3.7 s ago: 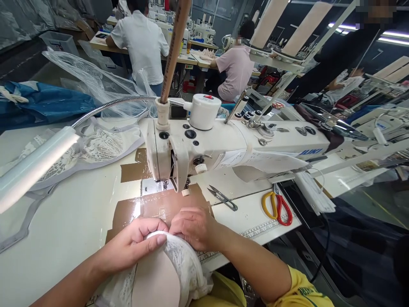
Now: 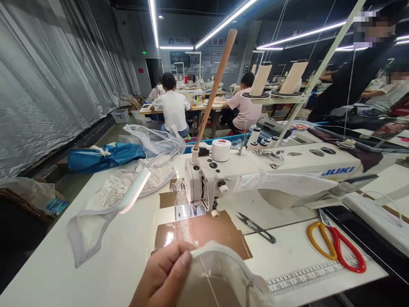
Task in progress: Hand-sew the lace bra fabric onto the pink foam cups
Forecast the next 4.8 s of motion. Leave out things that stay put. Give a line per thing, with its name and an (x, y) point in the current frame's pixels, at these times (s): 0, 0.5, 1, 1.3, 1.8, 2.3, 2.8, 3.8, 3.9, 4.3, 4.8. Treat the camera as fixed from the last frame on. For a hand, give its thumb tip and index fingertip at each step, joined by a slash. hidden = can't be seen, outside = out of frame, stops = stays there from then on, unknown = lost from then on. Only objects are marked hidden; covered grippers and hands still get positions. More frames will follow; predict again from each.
white lace bra with pink foam cups: hidden (203, 272) (202, 272) (199, 273) (197, 269) (196, 269) (196, 269) (193, 271) (194, 274) (204, 298) outside

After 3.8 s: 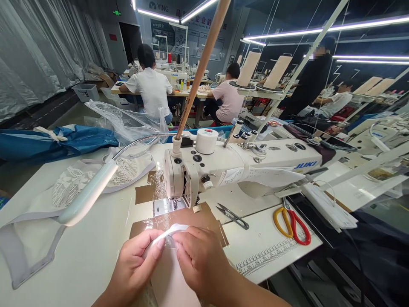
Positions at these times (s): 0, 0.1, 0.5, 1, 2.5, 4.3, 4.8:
white lace bra with pink foam cups: (170, 273) (171, 276) (180, 305) outside outside hidden hidden
left hand: (165, 240)/(171, 241) (164, 244)/(172, 243) (167, 272)/(174, 263) outside/(173, 299) (183, 304)/(190, 290) unknown
right hand: (185, 244)/(177, 250) (184, 247)/(180, 255) (187, 275)/(188, 291) outside (196, 294)/outside unknown

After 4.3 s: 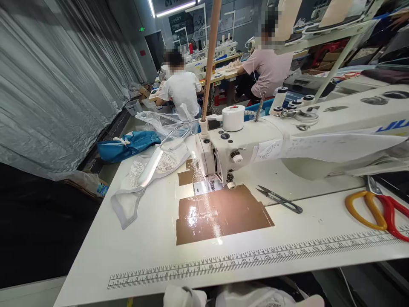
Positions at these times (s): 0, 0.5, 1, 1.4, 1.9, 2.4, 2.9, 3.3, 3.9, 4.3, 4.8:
white lace bra with pink foam cups: hidden hidden (208, 263) (207, 254) (206, 254) (212, 253) (208, 237) (209, 236) (209, 238) (209, 237) (211, 242)
sewing needle with white thread: hidden hidden (252, 261) (292, 198) (294, 198) (235, 209) (211, 205) (212, 205) (210, 205) (210, 206) (212, 210)

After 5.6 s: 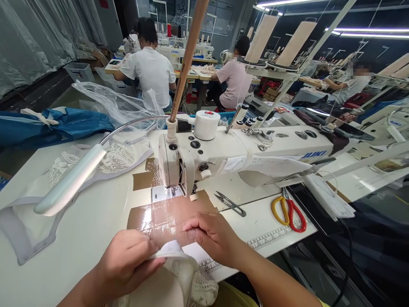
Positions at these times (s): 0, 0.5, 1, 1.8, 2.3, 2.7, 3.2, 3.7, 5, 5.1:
white lace bra with pink foam cups: (169, 280) (175, 282) (175, 283) (176, 284) (157, 295) (153, 297) (153, 294) (154, 294) (157, 284) (158, 283)
sewing needle with white thread: (181, 232) (180, 252) (178, 253) (178, 256) (175, 254) (174, 255) (174, 254) (174, 253) (176, 243) (176, 240)
left hand: (157, 253)/(153, 263) (154, 263)/(161, 263) (153, 265)/(161, 265) (157, 262)/(168, 254) (169, 258)/(170, 275) (167, 256)/(170, 269) (168, 251)/(164, 268) (169, 252)/(169, 267) (168, 246)/(169, 254) (166, 249)/(170, 250)
right hand: (192, 229)/(184, 233) (187, 259)/(180, 263) (188, 260)/(179, 265) (193, 257)/(182, 264) (180, 254)/(178, 260) (181, 257)/(179, 261) (178, 258)/(180, 260) (181, 255)/(178, 259) (178, 242)/(181, 244) (179, 237)/(181, 243)

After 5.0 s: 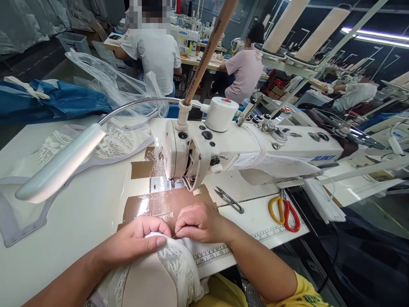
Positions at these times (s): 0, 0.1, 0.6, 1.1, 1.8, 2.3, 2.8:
white lace bra with pink foam cups: (155, 275) (155, 275) (168, 267) (169, 284) (170, 277) (169, 276) (166, 275)
sewing needle with white thread: (174, 235) (175, 233) (171, 217) (166, 242) hidden hidden hidden
left hand: (168, 239)/(167, 246) (165, 242)/(168, 242) (172, 224)/(167, 235) (168, 223)/(165, 233) (168, 229)/(168, 237) (173, 238)/(170, 232) (176, 238)/(174, 223)
right hand: (177, 235)/(179, 237) (179, 230)/(180, 236) (178, 219)/(174, 220) (176, 247)/(176, 254) (190, 235)/(183, 233) (186, 229)/(178, 228) (182, 227)/(174, 228)

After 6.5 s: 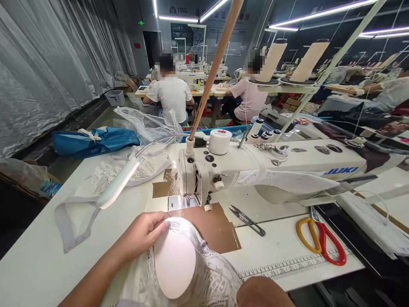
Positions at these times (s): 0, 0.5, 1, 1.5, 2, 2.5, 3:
white lace bra with pink foam cups: (182, 263) (191, 269) (187, 268) (184, 279) (177, 278) (169, 281) (166, 283)
sewing needle with white thread: hidden (218, 256) (181, 269) (174, 251) (155, 243) (157, 229) (153, 230)
left hand: (171, 222)/(173, 229) (181, 246)/(181, 253) (179, 229)/(181, 240) (173, 236)/(172, 255) (149, 234)/(149, 252) (155, 229)/(152, 244) (150, 223)/(153, 233)

